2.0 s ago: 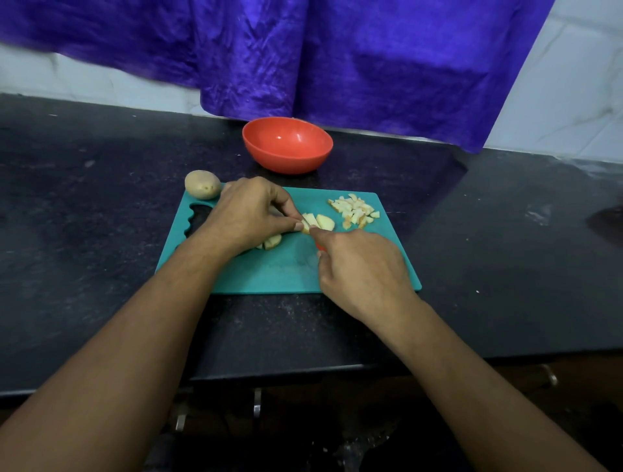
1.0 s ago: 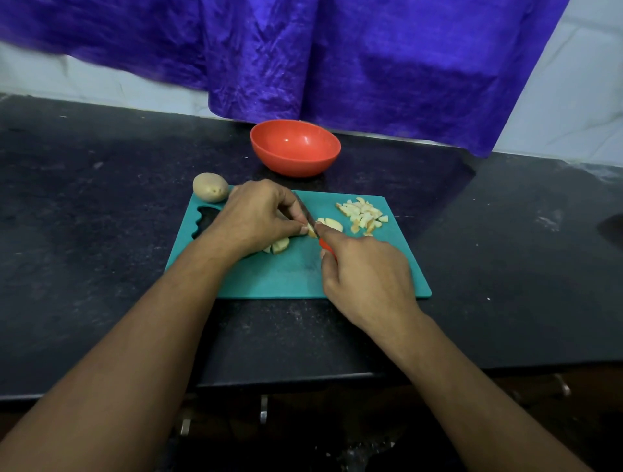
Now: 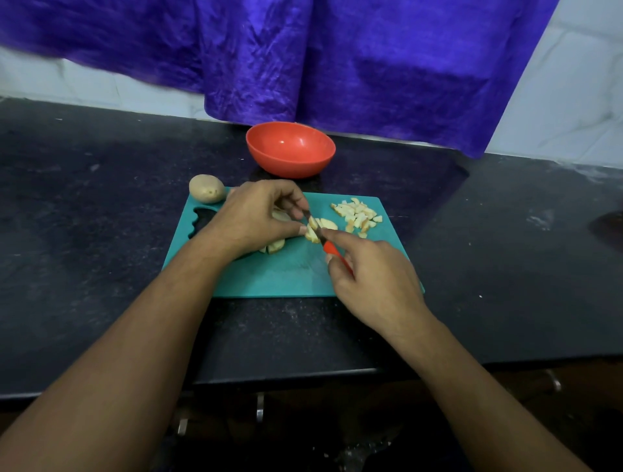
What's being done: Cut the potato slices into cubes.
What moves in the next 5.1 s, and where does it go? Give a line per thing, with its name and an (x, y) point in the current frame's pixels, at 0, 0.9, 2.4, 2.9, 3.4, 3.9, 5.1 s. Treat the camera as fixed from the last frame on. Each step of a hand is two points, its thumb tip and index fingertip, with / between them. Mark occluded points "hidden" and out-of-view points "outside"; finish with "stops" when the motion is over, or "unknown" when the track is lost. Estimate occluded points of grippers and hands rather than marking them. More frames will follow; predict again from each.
small knife with orange handle: (323, 238) (351, 237) (332, 221) (328, 221) (324, 218) (335, 204) (334, 229)
left hand: (309, 231)/(310, 212) (303, 234)/(309, 223) (312, 236)/(311, 220) (313, 236)/(309, 215) (318, 238)/(303, 223) (321, 237)/(301, 217) (323, 234)/(315, 211)
right hand: (331, 251)/(319, 219) (357, 246)/(348, 218) (339, 230)/(335, 220) (333, 229)/(329, 213) (328, 231)/(321, 207) (338, 221)/(335, 194) (341, 243)/(333, 219)

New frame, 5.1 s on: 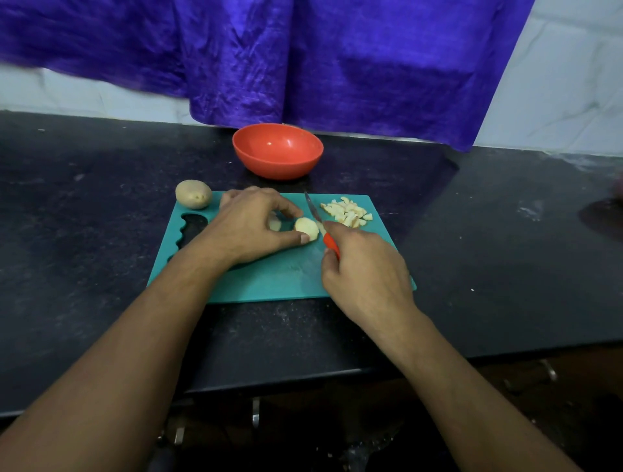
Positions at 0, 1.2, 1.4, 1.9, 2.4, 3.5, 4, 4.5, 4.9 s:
small knife with orange handle: (322, 229) (317, 227) (316, 227) (311, 222) (321, 244) (311, 233) (311, 237) (330, 240) (310, 233)
right hand: (330, 243)/(322, 219) (323, 242)/(317, 216) (322, 242)/(317, 213) (321, 244)/(312, 212) (331, 254)/(315, 232) (319, 247)/(307, 215) (321, 253)/(308, 230) (337, 251)/(324, 224) (316, 247)/(304, 216)

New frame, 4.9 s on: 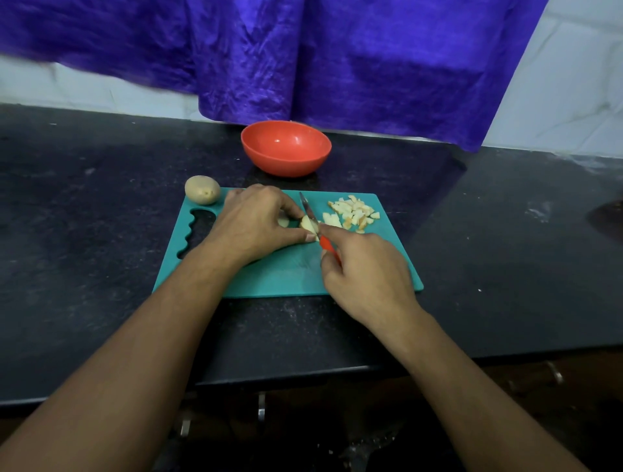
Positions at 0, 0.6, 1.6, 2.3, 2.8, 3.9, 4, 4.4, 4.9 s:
small knife with orange handle: (318, 231) (315, 232) (328, 251) (342, 236) (319, 234) (317, 234) (316, 232) (316, 234) (336, 229)
left hand: (319, 231)/(308, 214) (313, 231)/(304, 218) (319, 233)/(305, 221) (320, 233)/(306, 224) (311, 234)/(303, 226) (308, 232)/(305, 227) (307, 233)/(305, 228) (307, 232)/(303, 229) (301, 226)/(301, 224)
right hand: (324, 245)/(313, 214) (323, 245)/(308, 213) (331, 255)/(314, 223) (350, 249)/(340, 228) (325, 247)/(314, 217) (324, 243)/(313, 210) (322, 244)/(312, 209) (323, 241)/(312, 218) (347, 246)/(332, 219)

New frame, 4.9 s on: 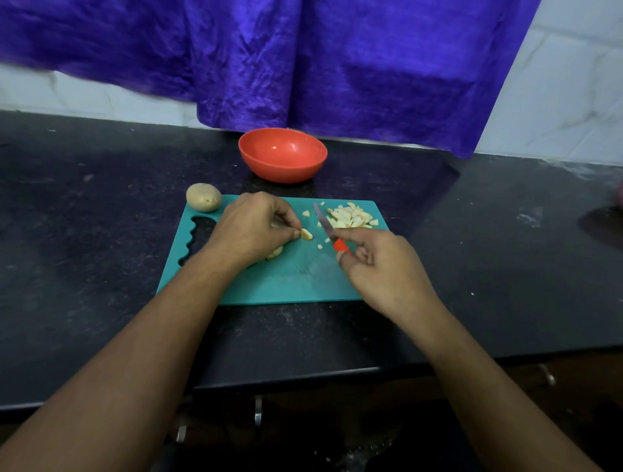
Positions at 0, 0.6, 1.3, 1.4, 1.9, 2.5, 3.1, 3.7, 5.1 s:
small knife with orange handle: (332, 235) (314, 237) (327, 233) (315, 234) (331, 229) (327, 234) (326, 236) stops
round potato slice: hidden (282, 229) (282, 229) (282, 229) (282, 229) (282, 229) (280, 226) (284, 230) (272, 248)
left hand: (298, 232)/(297, 229) (280, 217)/(286, 213) (275, 219)/(286, 216) (274, 219)/(285, 216) (274, 216)/(286, 215) (276, 216)/(284, 212) (284, 231)/(284, 208) (296, 233)/(281, 222) (287, 255)/(275, 243)
right hand: (342, 251)/(328, 225) (322, 251)/(310, 219) (334, 241)/(326, 228) (322, 240)/(314, 225) (339, 241)/(332, 227) (337, 249)/(323, 225) (336, 252)/(324, 224) stops

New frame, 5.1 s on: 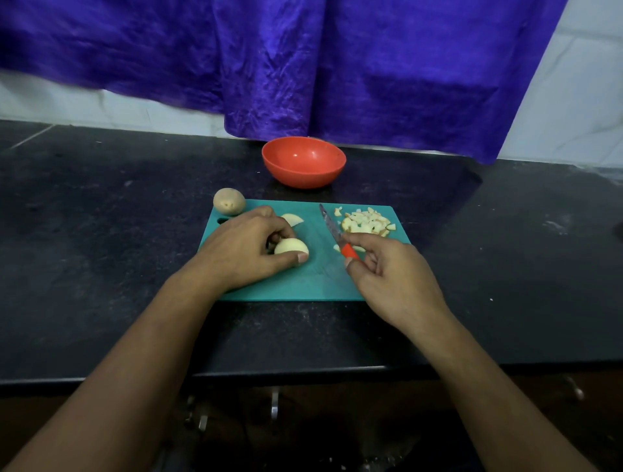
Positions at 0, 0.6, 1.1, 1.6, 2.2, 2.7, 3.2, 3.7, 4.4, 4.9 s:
small knife with orange handle: (341, 240) (351, 236) (353, 243) (337, 244) (338, 244) (347, 242) (338, 237) (337, 237) (350, 235) (333, 238)
round potato slice: (291, 248) (321, 225) (327, 240) (320, 240) (313, 242) (316, 242) (325, 237) stops
small split potato slice: hidden hidden (315, 238) (314, 235) (294, 220) hidden hidden hidden hidden hidden
left hand: (305, 255)/(294, 244) (325, 230)/(325, 222) (318, 248)/(313, 225) (321, 242)/(316, 230) (291, 218)/(289, 214) (328, 246)/(316, 232) (327, 235)/(318, 226) (326, 229)/(315, 224) stops
right hand: (348, 256)/(341, 229) (360, 252)/(351, 226) (360, 257)/(352, 231) (344, 255)/(334, 228) (345, 258)/(336, 232) (353, 256)/(345, 230) (343, 250)/(335, 222) (342, 244)/(334, 217) (361, 245)/(347, 219) (341, 246)/(328, 218)

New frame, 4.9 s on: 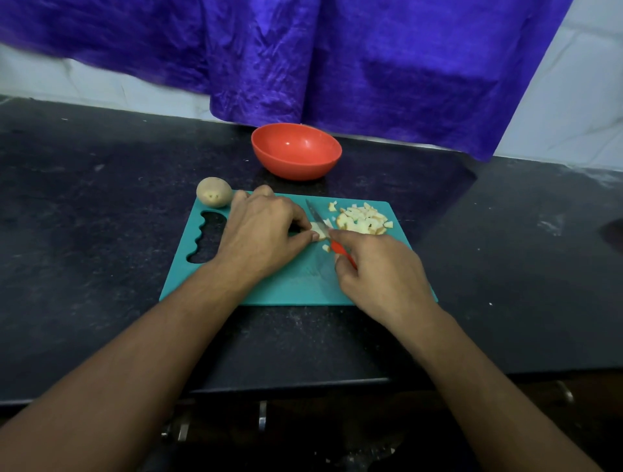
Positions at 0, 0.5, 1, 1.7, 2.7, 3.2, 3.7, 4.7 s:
small knife with orange handle: (329, 236) (341, 237) (326, 240) (319, 238) (316, 237) (325, 247) (311, 235) (350, 235)
left hand: (319, 227)/(307, 224) (318, 228)/(308, 224) (318, 228)/(310, 224) (314, 229)/(309, 226) (307, 231)/(305, 229) (305, 231)/(303, 228) (305, 228)/(296, 226) (302, 227)/(300, 224)
right hand: (337, 246)/(324, 214) (354, 250)/(338, 221) (336, 247)/(318, 217) (328, 245)/(311, 215) (324, 248)/(308, 216) (336, 261)/(319, 233) (320, 246)/(306, 219) (360, 246)/(349, 218)

